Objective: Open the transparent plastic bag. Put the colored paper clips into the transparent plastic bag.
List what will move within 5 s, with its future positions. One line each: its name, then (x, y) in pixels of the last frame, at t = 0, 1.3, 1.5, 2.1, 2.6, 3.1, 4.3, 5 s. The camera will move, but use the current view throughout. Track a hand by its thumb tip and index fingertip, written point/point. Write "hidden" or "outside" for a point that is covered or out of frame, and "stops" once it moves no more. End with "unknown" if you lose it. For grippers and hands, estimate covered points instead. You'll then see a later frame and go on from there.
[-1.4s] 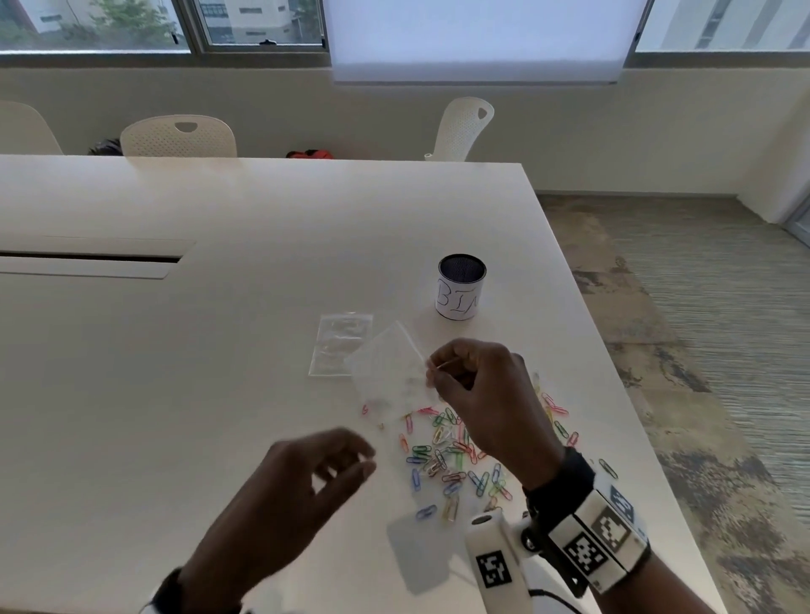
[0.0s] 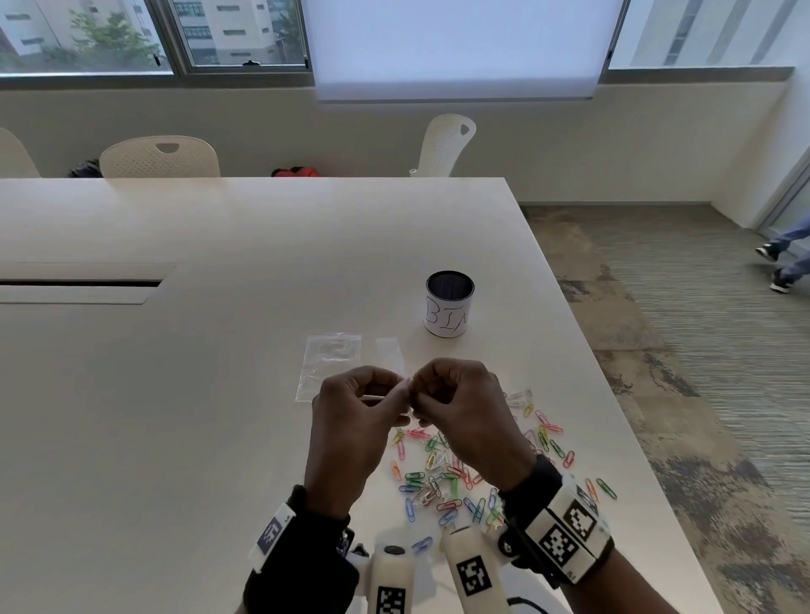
transparent plastic bag: (391, 361) (407, 357) (403, 370) (407, 354) (410, 351) (378, 392) (360, 411) (373, 411)
pinch of red paper clips: hidden hidden hidden hidden hidden hidden (406, 407) (411, 385)
left hand: (407, 382)/(407, 383) (401, 372)/(397, 371) (388, 369)/(383, 369) (398, 371)/(391, 368) (415, 380)/(382, 342) (402, 428)/(388, 351) (372, 440)/(365, 381) (389, 438)/(374, 380)
right hand: (410, 394)/(411, 394) (411, 365)/(413, 366) (422, 364)/(424, 364) (429, 372)/(437, 358) (427, 362)/(432, 358) (403, 384)/(409, 382) (420, 405)/(418, 408) (416, 391)/(420, 387)

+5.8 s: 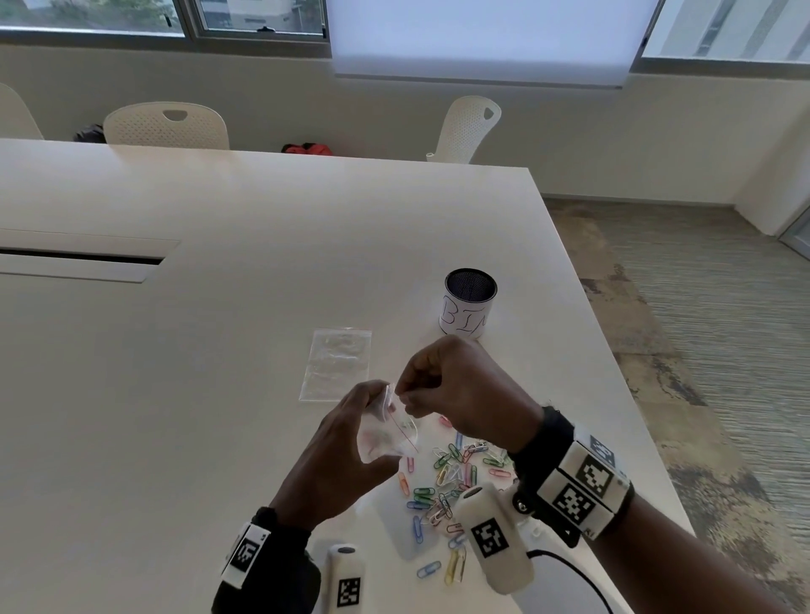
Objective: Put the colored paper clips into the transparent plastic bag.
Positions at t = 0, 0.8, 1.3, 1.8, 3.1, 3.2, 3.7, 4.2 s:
transparent plastic bag: (387, 427) (316, 425) (333, 428) (346, 424) (388, 416) (388, 416) (396, 413) (395, 412)
pinch of orange and red paper clips: hidden (373, 440) (386, 453) (400, 467) (406, 404) (400, 402) hidden hidden
left hand: (405, 459)/(392, 392) (327, 457)/(317, 391) (343, 459)/(336, 391) (356, 453)/(350, 390) (405, 442)/(400, 382) stops
right hand: (406, 399)/(404, 395) (393, 425)/(381, 428) (388, 461)/(382, 451) (400, 473)/(388, 455) (413, 404)/(406, 392) (410, 406)/(399, 391) (487, 365)/(476, 359) (454, 406)/(441, 409)

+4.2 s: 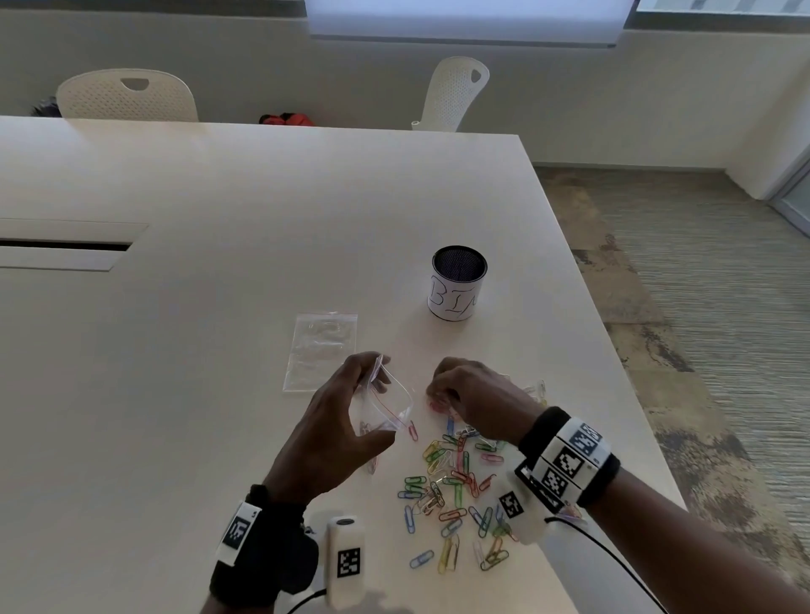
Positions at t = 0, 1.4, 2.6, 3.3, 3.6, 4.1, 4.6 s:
transparent plastic bag: (381, 403) (382, 403) (384, 410) (395, 404) (398, 406) stops
pinch of pink paper clips: (437, 404) hidden (393, 398) hidden hidden hidden hidden
bunch of colored paper clips: hidden hidden hidden (493, 387) (493, 387) (491, 392) (522, 420)
left hand: (391, 432)/(387, 364) (394, 432)/(387, 364) (400, 431)/(396, 372) (407, 436)/(400, 369) stops
right hand: (444, 391)/(430, 394) (462, 419)/(457, 427) (395, 392)/(386, 382) (548, 377)/(536, 366) (536, 393)/(521, 380) (487, 408)/(482, 396) (510, 427)/(501, 414)

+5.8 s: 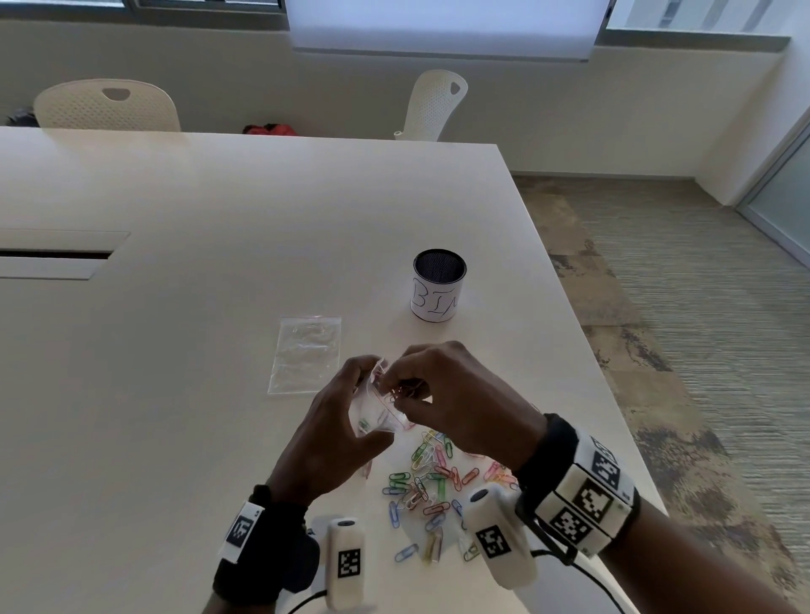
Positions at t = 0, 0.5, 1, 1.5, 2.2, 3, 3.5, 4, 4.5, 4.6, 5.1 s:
transparent plastic bag: (375, 408) (375, 406) (372, 404) (373, 405) (374, 405) (372, 407) (350, 402) (353, 405) (361, 405) (361, 406) (371, 405)
bunch of colored paper clips: hidden hidden (436, 450) (426, 455) (437, 404) (376, 375) hidden hidden hidden hidden hidden
bunch of colored paper clips: hidden hidden hidden hidden (415, 488) (415, 488) (415, 488) (416, 483) (430, 478) (430, 467) (452, 446)
left hand: (388, 433)/(387, 370) (393, 433)/(383, 370) (392, 435)/(375, 368) (388, 435)/(373, 368) (389, 435)/(376, 369) (383, 433)/(375, 371) (362, 429)/(352, 365) (361, 431)/(355, 367) (370, 433)/(363, 368) (369, 432)/(366, 369) (378, 432)/(375, 368)
right hand: (397, 401)/(378, 389) (395, 391)/(383, 381) (437, 487)/(426, 410) (420, 454)/(412, 444) (440, 398)/(438, 390) (390, 379)/(380, 374) (408, 438)/(395, 427) (399, 497)/(393, 487) (421, 493)/(400, 458) (424, 477)/(408, 459) (445, 452)/(442, 450)

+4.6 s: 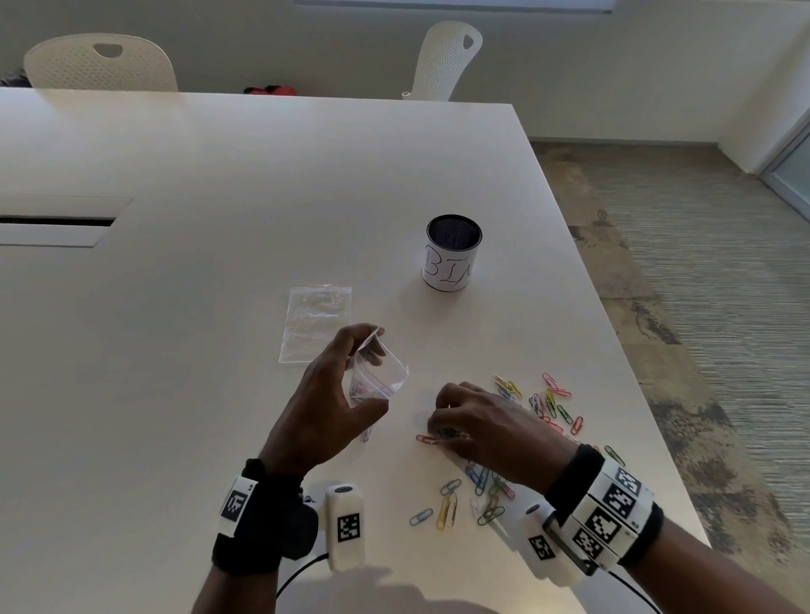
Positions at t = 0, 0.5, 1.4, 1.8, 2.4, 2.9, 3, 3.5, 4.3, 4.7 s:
transparent plastic bag: (376, 375) (386, 374) (386, 374) (395, 375) (403, 380) stops
bunch of colored paper clips: (445, 436) (467, 415) (394, 356) hidden hidden hidden hidden hidden hidden hidden
bunch of colored paper clips: hidden hidden hidden hidden (553, 394) (513, 404) (503, 405) (523, 395) (429, 366) (407, 364)
left hand: (384, 401)/(380, 337) (392, 401)/(390, 337) (395, 400)/(396, 335) (398, 405)/(399, 342) (408, 409)/(411, 346) (406, 411)/(412, 346) (404, 411)/(409, 346) (399, 410)/(408, 346) (408, 410)/(412, 346) (413, 406)/(412, 349)
right hand: (438, 445)/(422, 428) (460, 421)/(456, 419) (399, 357)/(390, 351) (438, 350)/(427, 339) (552, 394)/(547, 371) (504, 422)/(500, 385) (503, 412)/(495, 391) (523, 399)/(512, 397) (430, 372)/(423, 358) (414, 366)/(399, 359)

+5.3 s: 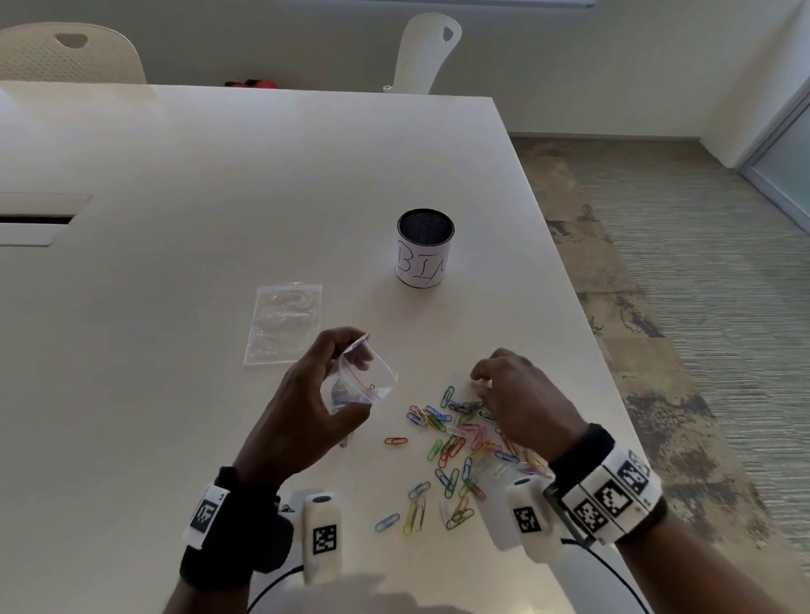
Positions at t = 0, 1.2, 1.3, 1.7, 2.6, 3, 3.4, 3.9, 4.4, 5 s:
bunch of colored paper clips: (461, 410) (447, 426) (444, 428) (444, 421) (367, 374) hidden hidden hidden hidden hidden
bunch of colored paper clips: hidden hidden hidden hidden hidden (515, 443) (524, 446) (484, 435) (477, 405) (361, 365)
right hand: (475, 386)/(466, 376) (443, 432)/(429, 417) (440, 424)/(427, 418) (447, 416)/(452, 425) (377, 357)/(360, 348) (525, 420)/(531, 387) (534, 498)/(549, 426) (467, 455)/(467, 417) (478, 411)/(475, 403) (357, 370)/(345, 359)

